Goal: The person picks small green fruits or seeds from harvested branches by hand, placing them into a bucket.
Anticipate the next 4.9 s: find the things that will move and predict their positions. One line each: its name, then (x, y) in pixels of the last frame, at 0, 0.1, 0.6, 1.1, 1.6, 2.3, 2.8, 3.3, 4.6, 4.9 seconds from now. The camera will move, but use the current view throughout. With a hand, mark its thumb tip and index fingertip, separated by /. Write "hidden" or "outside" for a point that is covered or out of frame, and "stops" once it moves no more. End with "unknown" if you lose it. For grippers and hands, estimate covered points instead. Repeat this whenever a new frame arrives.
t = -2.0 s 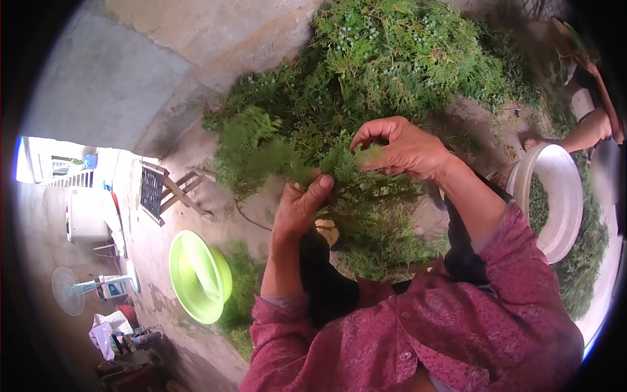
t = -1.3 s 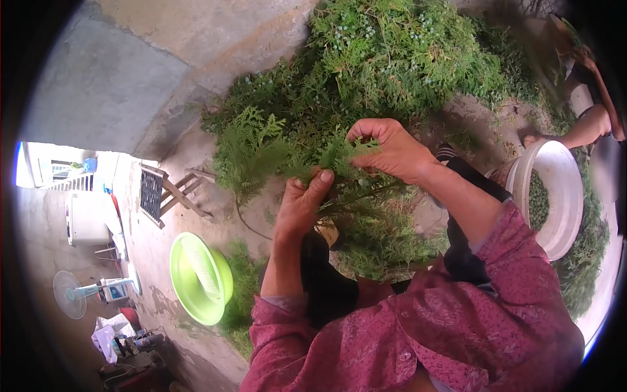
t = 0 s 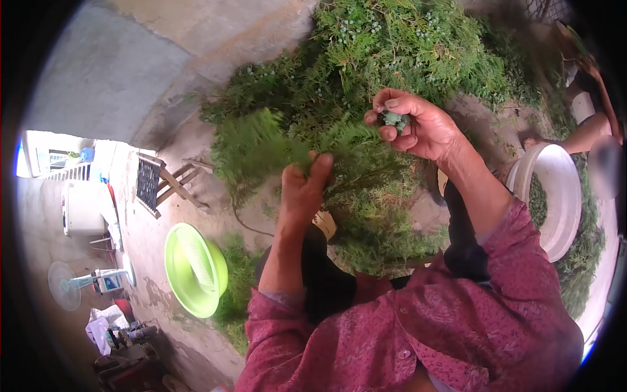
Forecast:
large leafy cypress branch: (299, 155) (297, 146) (298, 141) (325, 144) (313, 152) (308, 131) (336, 133) (321, 147) (334, 153) (346, 147)
handful of green cypress cones: (394, 120) (397, 128) (373, 136) hidden hidden hidden hidden hidden hidden hidden
left hand: (327, 159)/(330, 166) (319, 150)/(324, 157) (321, 140)/(326, 147) (364, 147)/(365, 151) (270, 127)/(291, 123) (263, 126)/(285, 119) (326, 126)/(302, 108) (319, 126)/(326, 120) (332, 126)/(342, 131) (344, 124)/(356, 125)
right hand: (384, 106)/(381, 107) (377, 115)/(375, 116) (362, 143)/(358, 134) (403, 127)/(404, 122) (577, 189)/(581, 183) (320, 157)/(325, 146) (336, 159)/(346, 150) (366, 132)/(366, 124) (390, 95)/(390, 92) (363, 128)/(359, 122)

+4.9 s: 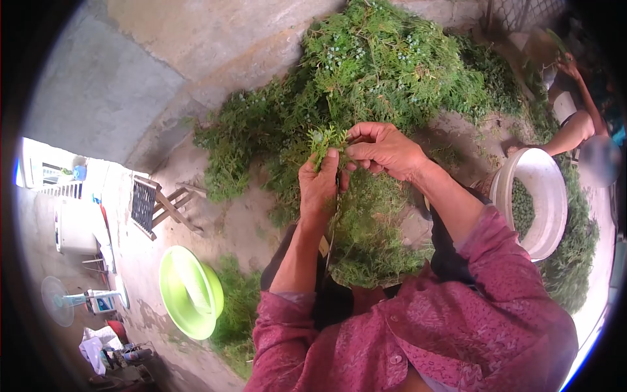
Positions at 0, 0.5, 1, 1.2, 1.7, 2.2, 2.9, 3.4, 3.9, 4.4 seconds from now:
large leafy cypress branch: (335, 169) (344, 163) (363, 168) (370, 165) (365, 175) (348, 164) (344, 170) (283, 175) (210, 233) (208, 240)
left hand: (333, 148)/(343, 148) (342, 153)/(350, 154) (361, 161)/(366, 162) (364, 169)/(368, 165) (368, 178)/(370, 169) (348, 175)/(345, 167) (351, 183)/(357, 167) (297, 144)/(306, 142) (192, 178)/(199, 168) (176, 188)/(178, 184)
right hand: (350, 151)/(346, 146) (384, 136)/(380, 130) (364, 147)/(363, 149) (384, 118)/(382, 121) (365, 142)/(368, 146) (365, 153)/(371, 151) (367, 145)/(370, 148) (394, 108)/(392, 104) (541, 188)/(544, 181) (381, 212)/(385, 192)

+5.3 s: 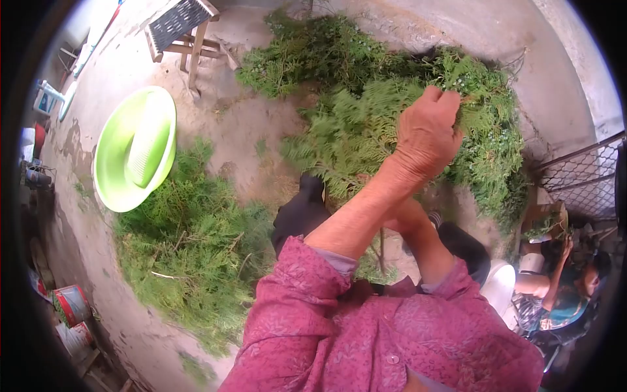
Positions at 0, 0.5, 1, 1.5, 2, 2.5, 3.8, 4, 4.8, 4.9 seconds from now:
large leafy cypress branch: (362, 137) (387, 106) (312, 212) hidden hidden hidden hidden hidden hidden hidden
left hand: (458, 119)/(453, 100) (473, 139)/(466, 94) (437, 108)/(415, 75) (424, 106)/(415, 98) (451, 208)/(452, 178) (442, 232)/(446, 214) (436, 216)/(437, 195) (436, 218)/(439, 201) (431, 212)/(430, 190) (431, 212)/(430, 191)
right hand: (373, 214)/(359, 191) (376, 161)/(369, 137) (325, 169)/(320, 156) (368, 207)/(369, 205) (361, 200)/(361, 196) (365, 199)/(365, 199) (354, 179)/(354, 178) (360, 175)/(357, 175) (354, 173)/(354, 173) (358, 170)/(357, 171)

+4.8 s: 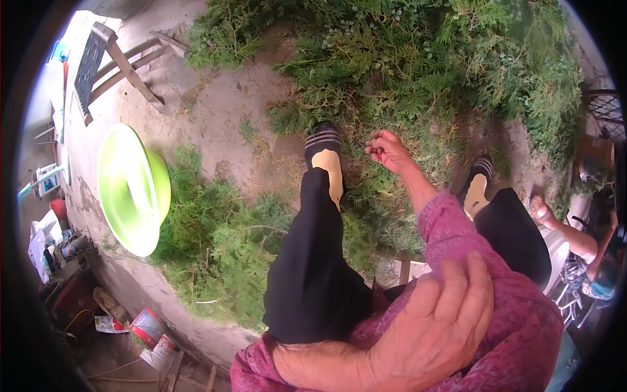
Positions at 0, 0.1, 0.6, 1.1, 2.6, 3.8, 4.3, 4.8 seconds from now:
small cypress sprig: hidden hidden hidden hidden (353, 116) (556, 205) (576, 178) (573, 236)
handful of green cypress cones: (378, 150) (381, 146) hidden hidden hidden (602, 227) (604, 229) hidden
left hand: (474, 310)/(484, 271) (474, 310)/(483, 273) (477, 296)/(485, 258) (470, 312)/(478, 270) (464, 309)/(482, 272) (563, 193)/(557, 192) (570, 185)/(569, 186) (575, 233)/(555, 259)
right hand: (371, 138)/(372, 137) (375, 134)/(375, 134) (357, 115)/(361, 114) (373, 147)/(376, 145) (379, 124)/(388, 126) (616, 216)/(610, 202) unknown

